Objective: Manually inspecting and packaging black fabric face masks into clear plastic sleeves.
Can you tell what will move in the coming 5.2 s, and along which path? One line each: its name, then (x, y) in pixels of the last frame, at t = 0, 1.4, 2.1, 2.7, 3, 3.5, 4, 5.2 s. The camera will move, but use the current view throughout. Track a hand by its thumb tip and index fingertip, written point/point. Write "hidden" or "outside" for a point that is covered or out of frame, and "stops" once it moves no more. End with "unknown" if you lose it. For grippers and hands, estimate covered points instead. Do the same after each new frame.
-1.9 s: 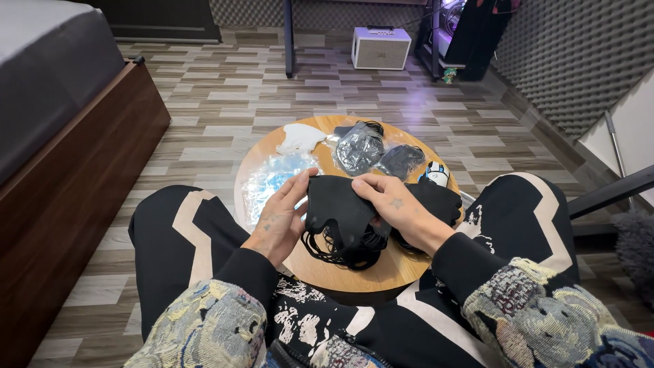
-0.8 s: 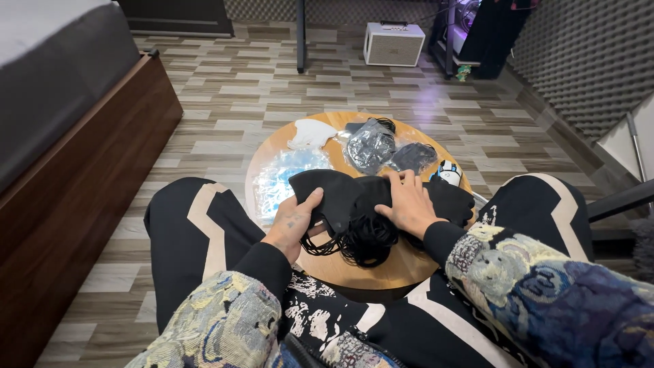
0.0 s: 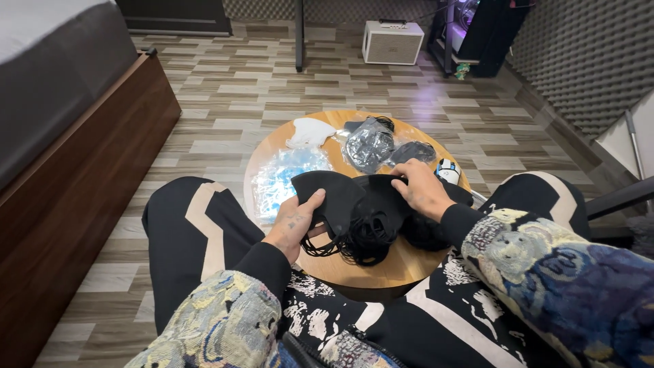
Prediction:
stack of black face masks: (326, 200) (342, 202) (344, 208) (320, 196) (327, 200) (328, 200) (327, 200) (341, 200)
black face mask: (382, 196) (349, 201) hidden hidden hidden hidden hidden hidden
black face mask: hidden hidden hidden (374, 195) (374, 195) (380, 195) (391, 195) (351, 197)
left hand: (328, 186)/(325, 196) (339, 179)/(346, 195) (317, 170)/(330, 168) (321, 181)/(319, 191) (332, 185)/(327, 196) (331, 186)/(327, 197) (329, 185)/(326, 196) (334, 169)/(352, 194)
right hand: (392, 181)/(391, 176) (362, 171)/(358, 175) (360, 178)/(350, 190) (376, 183)/(380, 175) (381, 208)/(389, 186) (393, 198)/(400, 186) (403, 181)/(404, 176) (356, 180)/(366, 176)

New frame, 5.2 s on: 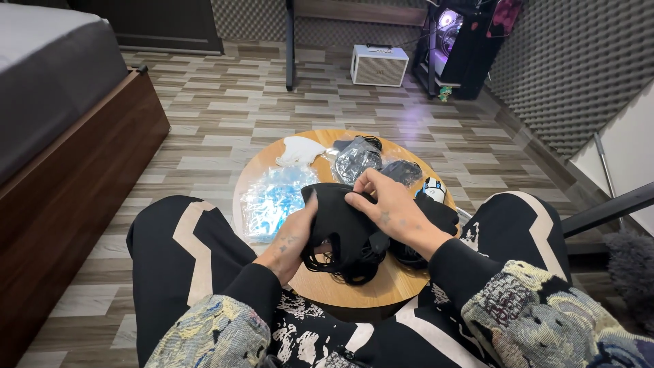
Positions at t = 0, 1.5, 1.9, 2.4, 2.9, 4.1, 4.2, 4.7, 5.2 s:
stack of black face masks: (333, 219) (339, 223) (310, 213) (322, 218) (319, 219) (331, 226) stops
black face mask: hidden hidden (363, 214) (363, 214) (378, 219) (340, 223) (340, 224) hidden hidden
left hand: (326, 188)/(344, 212) (335, 200)/(345, 212) (311, 201)/(310, 215) (325, 204)/(322, 216) (323, 204)/(320, 217) (327, 188)/(341, 214) (324, 186)/(342, 212) (319, 188)/(326, 199) (307, 192)/(317, 190)
right hand: (348, 199)/(357, 194) (347, 185)/(343, 198) (364, 212)/(368, 200) (369, 226)/(379, 199) (385, 205)/(387, 198) (345, 198)/(352, 196) (346, 197)/(352, 194) (354, 193)/(349, 201) (354, 198)/(343, 211)

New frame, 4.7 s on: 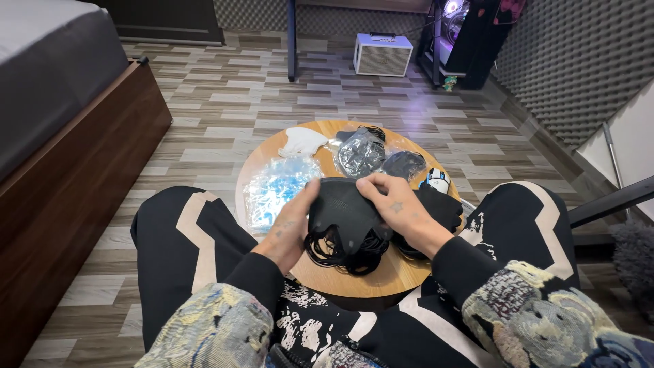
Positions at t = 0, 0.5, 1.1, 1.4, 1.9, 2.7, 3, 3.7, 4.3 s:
stack of black face masks: (341, 213) (339, 214) (341, 214) (318, 204) (326, 206) (322, 205) (315, 198) (334, 214) (341, 210)
black face mask: hidden hidden hidden (368, 204) (368, 204) (382, 201) (418, 202) (346, 210) hidden
left hand: (322, 176)/(330, 187) (311, 180)/(321, 178) (347, 200)/(345, 217) (318, 192)/(315, 206) (325, 196)/(322, 206) (322, 194)/(319, 205) (316, 188)/(314, 199) (349, 202)/(349, 216) (336, 189)/(346, 208)
right hand: (357, 181)/(353, 189) (358, 186)/(347, 199) (351, 175)/(347, 187) (370, 201)/(373, 193) (370, 218)/(380, 187) (394, 180)/(392, 176) (425, 181)/(419, 177) (356, 193)/(360, 189) (356, 185)/(358, 180)

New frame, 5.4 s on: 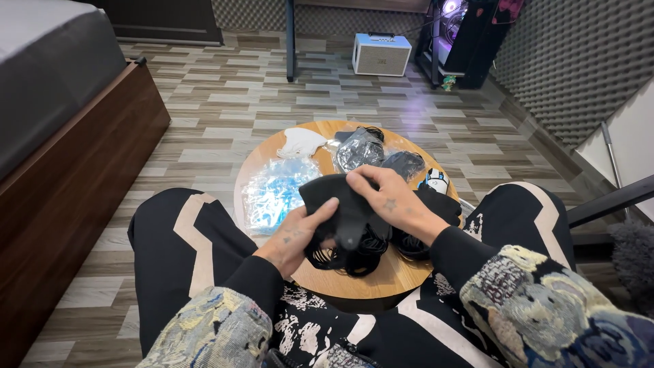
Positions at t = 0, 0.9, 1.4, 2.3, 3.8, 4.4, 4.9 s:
stack of black face masks: (338, 208) (326, 207) (323, 207) (328, 218) (338, 217) (310, 204) (321, 204)
black face mask: hidden (373, 203) (381, 203) (339, 210) hidden hidden hidden
left hand: (342, 197)/(341, 210) (328, 196)/(323, 205) (328, 196)/(322, 206) (340, 195)/(338, 205) (307, 175)/(324, 180) (315, 191)/(311, 206) (327, 196)/(323, 209)
right hand: (349, 174)/(343, 183) (371, 212)/(382, 188) (389, 184)/(387, 180) (348, 189)/(355, 182) (350, 185)/(342, 195) (363, 196)/(367, 189) (367, 212)/(374, 189)

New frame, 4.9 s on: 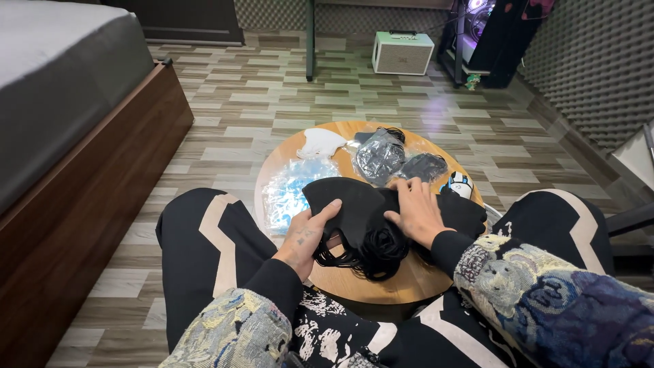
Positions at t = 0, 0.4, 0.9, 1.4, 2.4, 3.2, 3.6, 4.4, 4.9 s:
stack of black face masks: (341, 205) (335, 207) (328, 201) (351, 223) (358, 219) (343, 209) (328, 206) (333, 211) (336, 208)
black face mask: (387, 205) (397, 209) (376, 233) (361, 218) hidden hidden hidden hidden hidden
black face mask: hidden hidden hidden hidden hidden hidden (381, 208) (392, 207) (391, 251)
left hand: (347, 198)/(343, 211) (341, 195)/(336, 207) (344, 195)/(335, 201) (352, 196)/(360, 207) (328, 180)/(340, 176) (343, 198)/(339, 209) (330, 196)/(326, 206) (333, 202)/(329, 209) (341, 200)/(336, 210)
right hand: (386, 214)/(393, 191) (400, 183)/(404, 177) (370, 207)/(373, 202) (353, 191)/(363, 187) (371, 189)/(364, 200) (379, 185)/(376, 197) (391, 221)/(398, 198) (408, 195)/(408, 192) (398, 215)/(394, 224)

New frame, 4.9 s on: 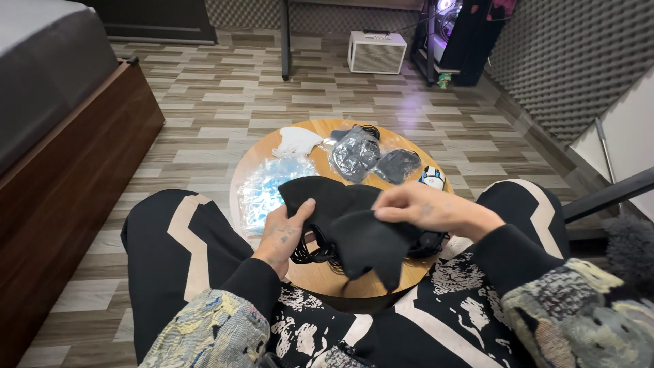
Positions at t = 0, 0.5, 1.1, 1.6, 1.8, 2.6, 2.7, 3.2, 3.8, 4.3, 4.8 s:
stack of black face masks: (315, 202) (328, 217) (337, 213) (334, 217) (337, 214) (317, 206) (321, 206) (322, 207) (306, 197) (323, 215) (329, 214)
black face mask: (370, 242) (336, 211) hidden hidden hidden hidden hidden hidden hidden hidden hidden
black face mask: hidden hidden hidden hidden hidden (367, 203) (367, 203) (369, 202) (410, 201) (334, 207) (337, 209)
left hand: (319, 194)/(315, 205) (336, 200)/(335, 212) (333, 187)/(336, 196) (304, 180)/(317, 176) (303, 171)/(323, 180) (320, 198)/(315, 206) (323, 199)/(318, 207) (320, 201)/(316, 210) (311, 189)/(307, 200) (330, 200)/(329, 214) (309, 173)/(333, 198)
right hand: (376, 207)/(372, 216) (346, 187)/(354, 189) (342, 178)/(344, 188) (345, 189)/(339, 206) (349, 185)/(346, 200) (368, 210)/(376, 186) (369, 215)/(375, 189) (378, 191)/(384, 188) (415, 176)/(409, 173) (345, 184)/(352, 180) (342, 185)/(348, 176)

